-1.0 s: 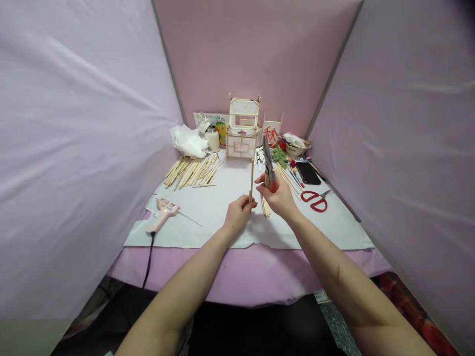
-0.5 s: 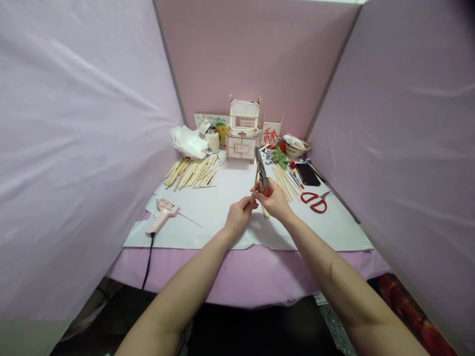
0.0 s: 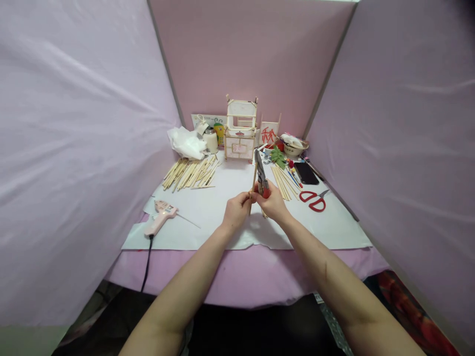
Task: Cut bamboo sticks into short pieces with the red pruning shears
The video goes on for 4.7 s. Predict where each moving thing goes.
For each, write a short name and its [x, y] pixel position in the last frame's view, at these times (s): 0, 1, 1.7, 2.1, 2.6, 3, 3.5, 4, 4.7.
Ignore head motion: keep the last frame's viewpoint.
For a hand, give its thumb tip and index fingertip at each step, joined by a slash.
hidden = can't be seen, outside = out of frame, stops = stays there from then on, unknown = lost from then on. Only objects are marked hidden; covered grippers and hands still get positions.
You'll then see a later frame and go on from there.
red-handled pruning shears: [262, 179] [267, 205] [260, 205] [259, 204] [259, 200] [260, 198] [264, 200] [272, 211] [273, 198]
bamboo stick: [254, 181] [246, 179] [249, 177] [250, 175] [250, 173] [251, 171] [254, 172] [267, 184] [262, 202]
left hand: [252, 198]/[257, 199] [246, 196]/[250, 195] [244, 198]/[247, 203] [244, 198]/[247, 203] [245, 196]/[249, 198] [245, 194]/[250, 196] [243, 193]/[247, 199] [253, 203]/[255, 207] [244, 198]/[244, 203]
right hand: [253, 194]/[256, 189] [284, 220]/[281, 198] [270, 215]/[274, 196] [266, 210]/[273, 204] [268, 211]/[272, 204] [269, 209]/[273, 202] [271, 215]/[273, 208] [282, 229]/[281, 224] [274, 212]/[276, 212]

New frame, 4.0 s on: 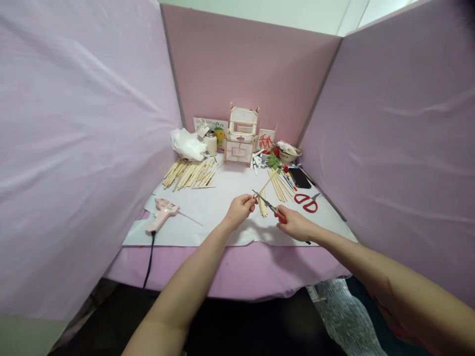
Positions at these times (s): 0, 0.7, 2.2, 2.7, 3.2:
red-handled pruning shears: [272, 209] [273, 197] [291, 207] [289, 209] [287, 210]
bamboo stick: [266, 185] [260, 202] stops
short bamboo offcut: hidden [242, 195] [228, 166] hidden hidden
left hand: [256, 200]/[257, 205] [246, 197]/[246, 201] [231, 170]/[231, 168] unknown
right hand: [281, 225]/[281, 220] [274, 210]/[275, 210] [288, 213]/[290, 212] unknown

